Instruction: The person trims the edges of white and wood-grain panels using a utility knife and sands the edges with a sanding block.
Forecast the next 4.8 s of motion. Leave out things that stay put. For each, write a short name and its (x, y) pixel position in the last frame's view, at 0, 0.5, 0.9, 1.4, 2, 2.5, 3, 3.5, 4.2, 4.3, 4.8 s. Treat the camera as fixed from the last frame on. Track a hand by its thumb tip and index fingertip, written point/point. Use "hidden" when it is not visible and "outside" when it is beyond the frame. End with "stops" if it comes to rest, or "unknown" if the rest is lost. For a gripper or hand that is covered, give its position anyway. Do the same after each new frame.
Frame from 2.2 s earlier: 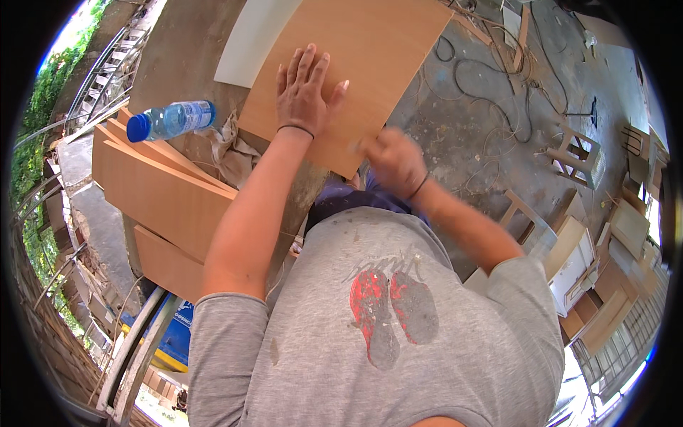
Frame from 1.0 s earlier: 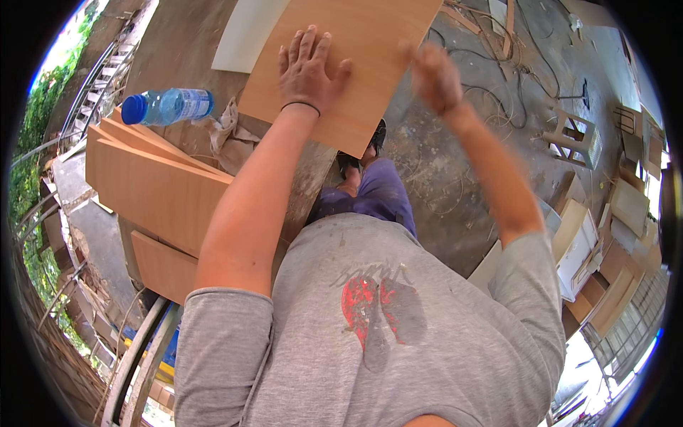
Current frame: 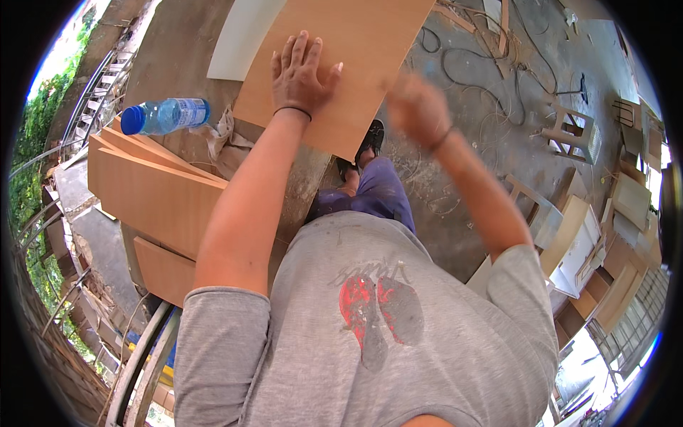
utility knife blade: (386, 86) (384, 87) (348, 165) (364, 124) (422, 25) (393, 95) (366, 145) (403, 64) (361, 147) (395, 52) (355, 156)
right hand: (393, 107)/(381, 92) (396, 108)/(376, 93) (377, 144)/(361, 141) (398, 108)/(373, 103) (432, 50)/(411, 34) (393, 114)/(384, 102) (370, 157)/(355, 144) (404, 85)/(403, 72) (370, 145)/(352, 133) (405, 75)/(389, 59) (371, 159)/(350, 149)

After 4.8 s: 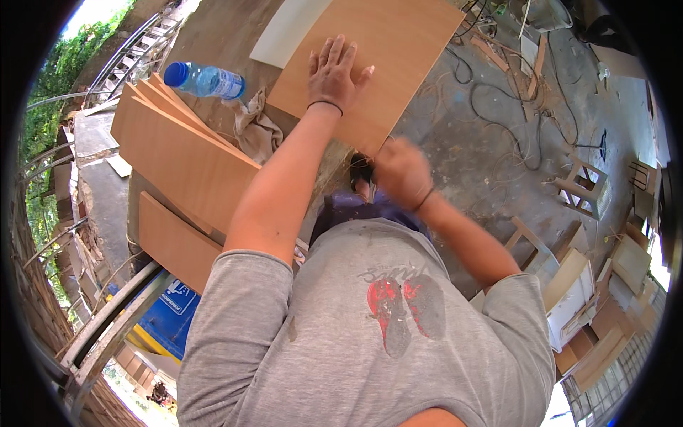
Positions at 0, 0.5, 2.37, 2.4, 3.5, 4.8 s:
wood-grain panel: (367, 62) (366, 59) (352, 58) (352, 58) hidden (352, 61)
utility knife blade: (368, 159) (384, 139) (448, 123) (448, 123) (462, 72) (457, 76)
left hand: (370, 69)/(354, 43) (374, 66)/(355, 39) (390, 91)/(384, 60) (389, 88)/(382, 57) unknown
right hand: (383, 165)/(366, 152) (387, 161)/(374, 146) (447, 124)/(446, 117) (447, 124)/(446, 116) (461, 85)/(458, 78) (466, 82)/(465, 81)

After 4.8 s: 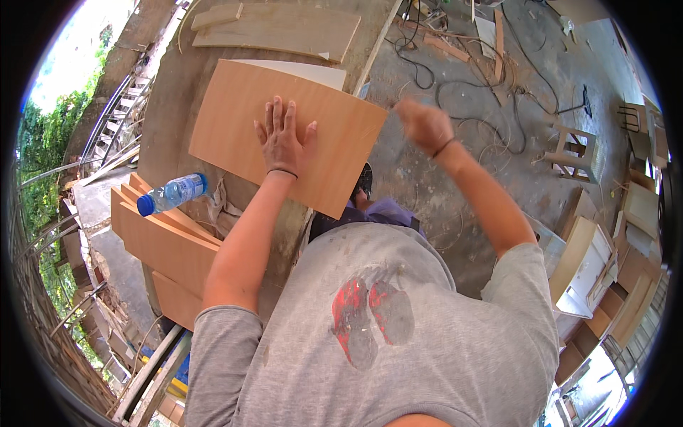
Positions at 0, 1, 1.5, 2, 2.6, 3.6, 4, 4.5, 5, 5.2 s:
utility knife blade: (392, 109) (394, 97) (384, 109) (407, 92) (399, 85) (393, 101) (321, 256) (337, 191) (358, 156) (315, 254)
left hand: (311, 125)/(290, 101) (310, 123)/(288, 101) (310, 124)/(287, 101) (311, 123)/(289, 99) (309, 123)/(287, 101) (320, 116)/(296, 92) (320, 112)/(297, 90) stops
right hand: (402, 113)/(402, 112) (395, 113)/(394, 110) (393, 108)/(394, 107) (405, 107)/(405, 106) (408, 95)/(408, 87) (402, 116)/(399, 105) (346, 247)/(337, 240) (359, 196)/(342, 187) (374, 166)/(357, 152) (341, 251)/(323, 241)

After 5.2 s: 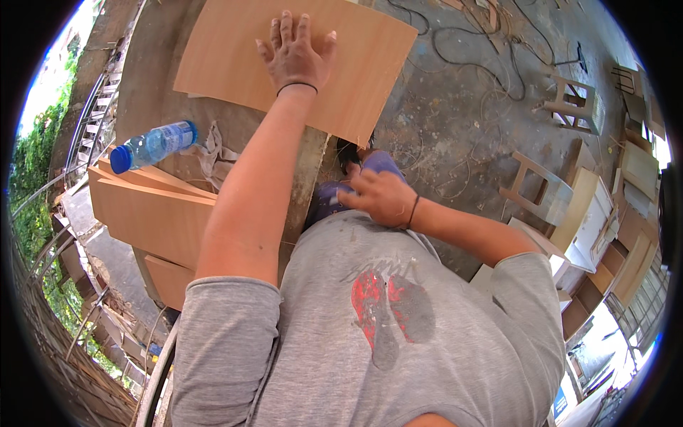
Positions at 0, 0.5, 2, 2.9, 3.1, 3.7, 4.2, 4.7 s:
utility knife blade: (335, 200) (333, 192) (327, 184) (358, 122) (335, 163) (358, 133) (403, 55) (378, 84)
right hand: (365, 192)/(344, 182) (370, 176)/(348, 168) (353, 184)/(339, 169) (374, 150)/(356, 132) (359, 173)/(341, 157) (370, 157)/(357, 139) (415, 75)/(396, 65) (401, 88)/(379, 78)

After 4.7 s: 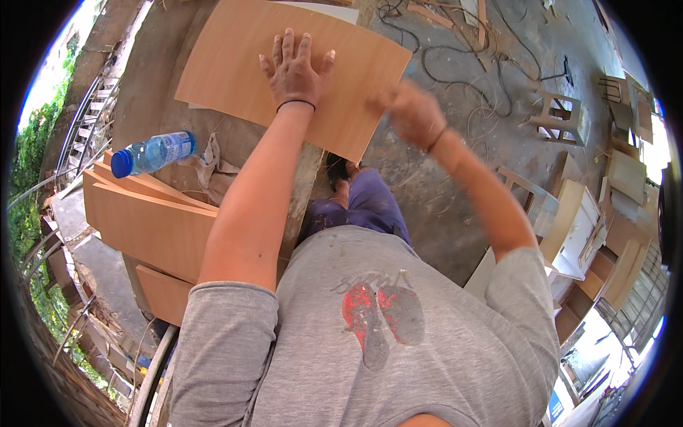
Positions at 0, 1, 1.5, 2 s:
utility knife blade: (372, 102) (348, 157) (406, 48) (405, 46)
right hand: (394, 107)/(373, 97) (372, 157)/(354, 145) (420, 65)/(410, 51) (423, 69)/(408, 55)

